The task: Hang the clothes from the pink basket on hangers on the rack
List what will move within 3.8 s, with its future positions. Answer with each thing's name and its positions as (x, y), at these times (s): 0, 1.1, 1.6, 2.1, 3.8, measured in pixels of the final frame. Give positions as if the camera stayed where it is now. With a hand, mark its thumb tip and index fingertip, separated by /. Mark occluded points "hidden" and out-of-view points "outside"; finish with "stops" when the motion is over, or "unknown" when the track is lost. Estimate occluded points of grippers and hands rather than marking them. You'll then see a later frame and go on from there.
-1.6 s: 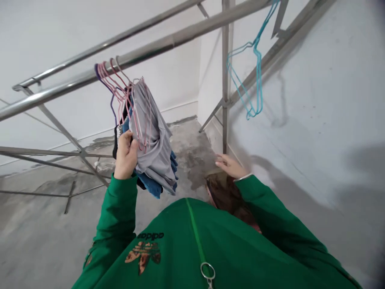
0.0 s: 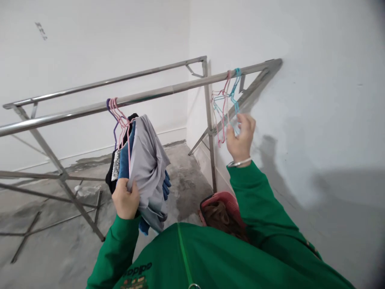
light gray garment: (147, 167) (244, 198) (232, 208) (223, 215) (223, 215)
pink hanger: (129, 149) (146, 136) (146, 136) (146, 136) (226, 115)
pink hanger: (123, 131) (123, 131) (123, 131) (123, 131) (129, 142)
right hand: (227, 127)/(231, 119) (247, 176)/(242, 182) unknown

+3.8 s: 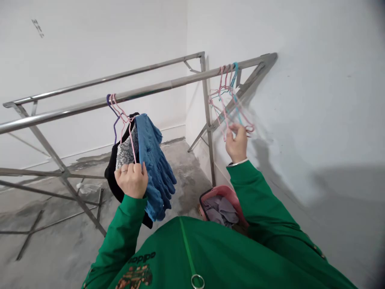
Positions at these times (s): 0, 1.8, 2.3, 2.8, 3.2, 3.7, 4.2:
blue dress: (155, 165) hidden hidden (214, 217) stops
black garment with white lace: (126, 154) (126, 154) (126, 154) (126, 154) (150, 170) (141, 163) (143, 156)
pink hanger: (224, 111) hidden (216, 119) stops
pink hanger: (130, 138) hidden hidden (143, 147) (139, 141) stops
pink hanger: (123, 130) (123, 130) (123, 130) (123, 130) (123, 130) (130, 134) (112, 158)

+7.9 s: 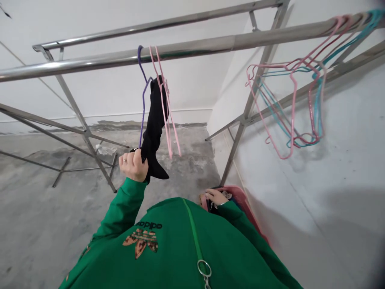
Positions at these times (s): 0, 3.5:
black garment with studs: (153, 136) (248, 222)
purple hanger: (144, 104) (279, 87)
left hand: (145, 153)/(141, 150) (296, 67)/(278, 51)
right hand: (206, 194)/(203, 193) (244, 247)/(244, 249)

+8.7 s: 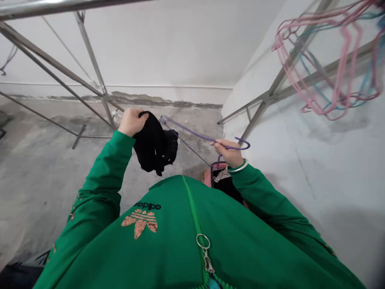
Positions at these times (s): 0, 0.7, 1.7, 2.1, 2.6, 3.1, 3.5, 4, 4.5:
black garment with studs: (154, 144) (169, 153) (179, 137) (184, 134) (159, 140) (152, 150) (157, 149) (157, 135) (160, 141)
purple hanger: (202, 144) (172, 145) (184, 123) (188, 120) (188, 116) (195, 128) (157, 134) (155, 120) (169, 126)
left hand: (147, 114)/(147, 119) (137, 140)/(140, 140) (161, 131)/(159, 130) (168, 125)/(165, 119) (156, 119)/(158, 118) (151, 130)/(157, 127) (127, 136)/(132, 132) (133, 124)/(135, 117) (140, 127)/(140, 121)
right hand: (213, 143)/(209, 143) (177, 140)/(180, 145) (183, 120)/(186, 125) (186, 114)/(190, 116) (183, 145)/(183, 145) (161, 141)/(158, 136) (187, 125)/(180, 122) (182, 141)/(185, 141) (190, 131)/(187, 129)

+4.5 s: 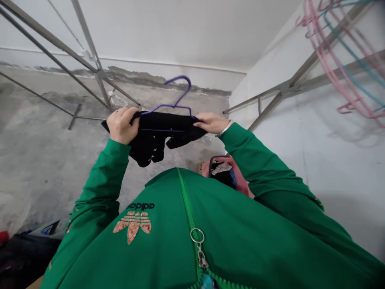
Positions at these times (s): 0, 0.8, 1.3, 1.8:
black garment with studs: (159, 134) (177, 144) (154, 135) (128, 131)
purple hanger: (171, 118) (172, 124) (140, 108) (120, 100)
left hand: (138, 118)/(138, 111) (127, 119)/(124, 112) (111, 117)/(111, 98) (78, 105)/(83, 101)
right hand: (194, 125)/(191, 122) (202, 137)/(195, 137) (165, 127)/(160, 124) (142, 122)/(140, 118)

